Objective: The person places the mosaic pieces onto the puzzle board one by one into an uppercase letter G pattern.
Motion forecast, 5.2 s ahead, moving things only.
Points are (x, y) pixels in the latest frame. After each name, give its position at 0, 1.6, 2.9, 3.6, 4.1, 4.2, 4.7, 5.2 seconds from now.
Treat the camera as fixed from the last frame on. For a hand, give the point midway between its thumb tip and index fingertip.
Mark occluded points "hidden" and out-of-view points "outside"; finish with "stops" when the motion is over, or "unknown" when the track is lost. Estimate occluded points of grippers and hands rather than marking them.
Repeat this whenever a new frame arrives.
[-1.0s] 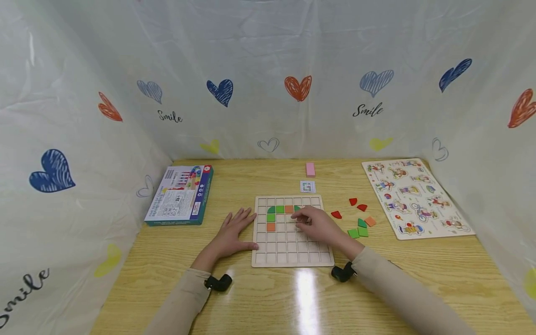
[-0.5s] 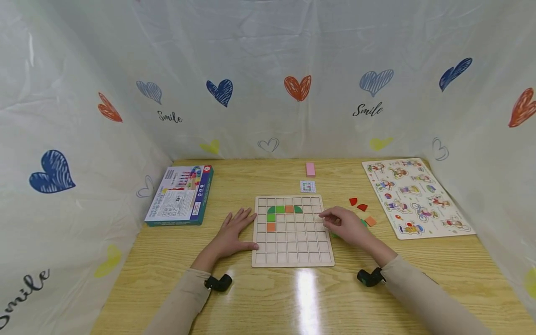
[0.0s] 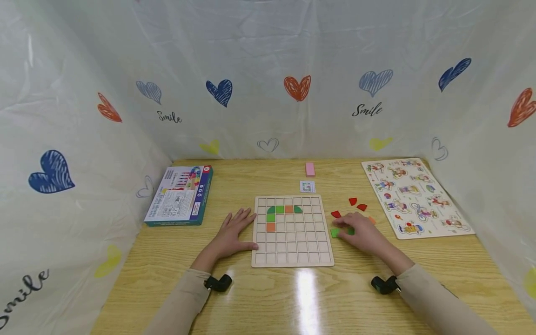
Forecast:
light green square tile: (334, 233) (295, 228) (270, 237) stops
right hand: (334, 231) (294, 228) (269, 239) (297, 226) (327, 217) stops

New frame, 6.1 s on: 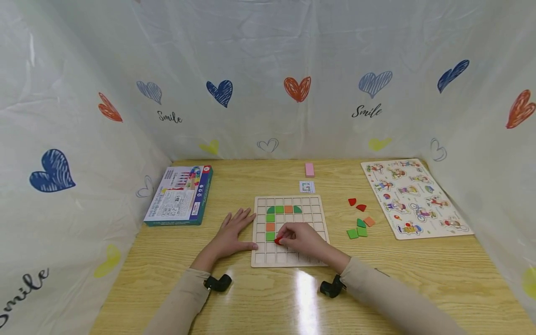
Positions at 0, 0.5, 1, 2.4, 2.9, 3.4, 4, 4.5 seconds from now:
right hand: (276, 243) (267, 247) (267, 249) (281, 245) (316, 234) (347, 232) (351, 234) (343, 229)

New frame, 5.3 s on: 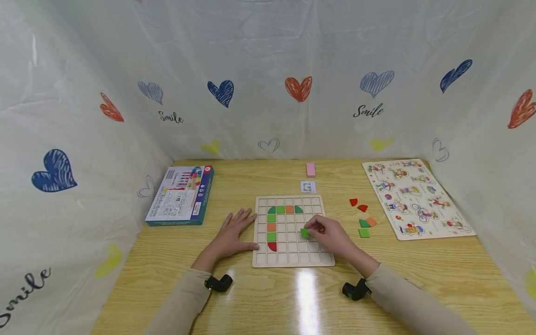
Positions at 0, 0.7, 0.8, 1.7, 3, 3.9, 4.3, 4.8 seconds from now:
light green square tile: (305, 233) (283, 246) stops
orange square tile: (371, 221) (371, 221) (371, 221) (371, 221) (371, 221) (370, 220) (361, 218) (327, 231)
right hand: (304, 233) (282, 246) (281, 247) (282, 245) (364, 221) (368, 222) (360, 218) (325, 233)

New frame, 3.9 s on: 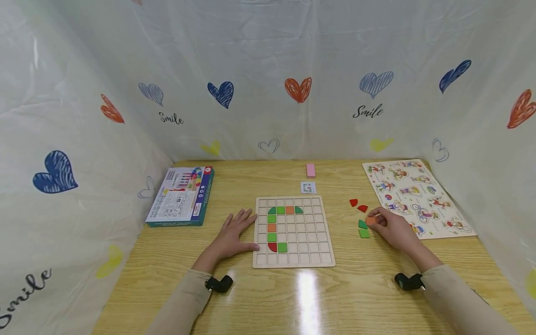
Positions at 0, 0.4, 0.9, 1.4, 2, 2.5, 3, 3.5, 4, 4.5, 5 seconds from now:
orange square tile: (370, 221) (361, 219) (327, 231) (299, 244) (292, 248) stops
teal quarter-circle tile: (362, 224) (362, 224) (362, 224) (362, 224) (362, 224) (362, 224) (362, 224) (361, 223) (361, 223) (356, 222) (348, 223)
right hand: (369, 222) (360, 218) (325, 233) (296, 247) (289, 250) (290, 248) (305, 241) (345, 228) (358, 224) (353, 223) (347, 222)

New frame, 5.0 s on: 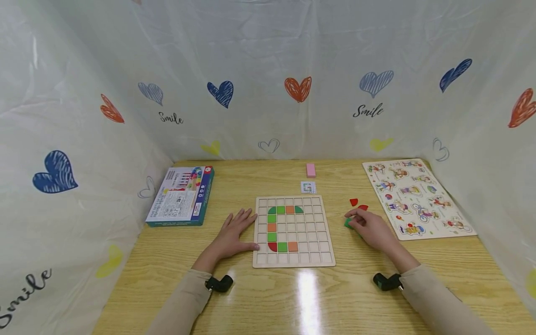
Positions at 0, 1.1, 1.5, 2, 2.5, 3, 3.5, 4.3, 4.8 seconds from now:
teal quarter-circle tile: (348, 222) (304, 245) stops
light green square tile: (363, 233) (363, 233) (363, 233) (363, 233) (363, 233) (363, 233) (363, 232) (339, 230) (312, 232)
right hand: (347, 222) (303, 246) (300, 249) (300, 249) (314, 242) (349, 230) (361, 234) (340, 230) (312, 232)

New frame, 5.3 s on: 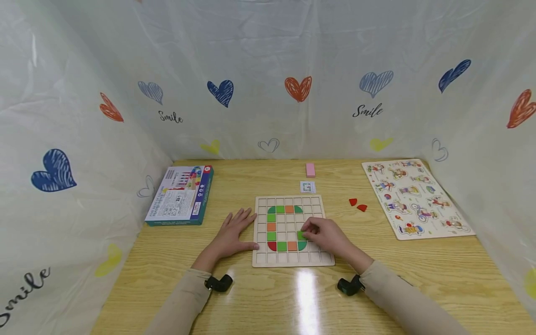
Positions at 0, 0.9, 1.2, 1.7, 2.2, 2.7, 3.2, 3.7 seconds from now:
red quarter-circle tile: (362, 207) (362, 207) (362, 207) (363, 207) (361, 213) (358, 215) (350, 215) (331, 218)
right hand: (301, 236) (318, 228) (336, 221) (361, 209) (359, 216) (355, 217) (346, 215) (329, 219)

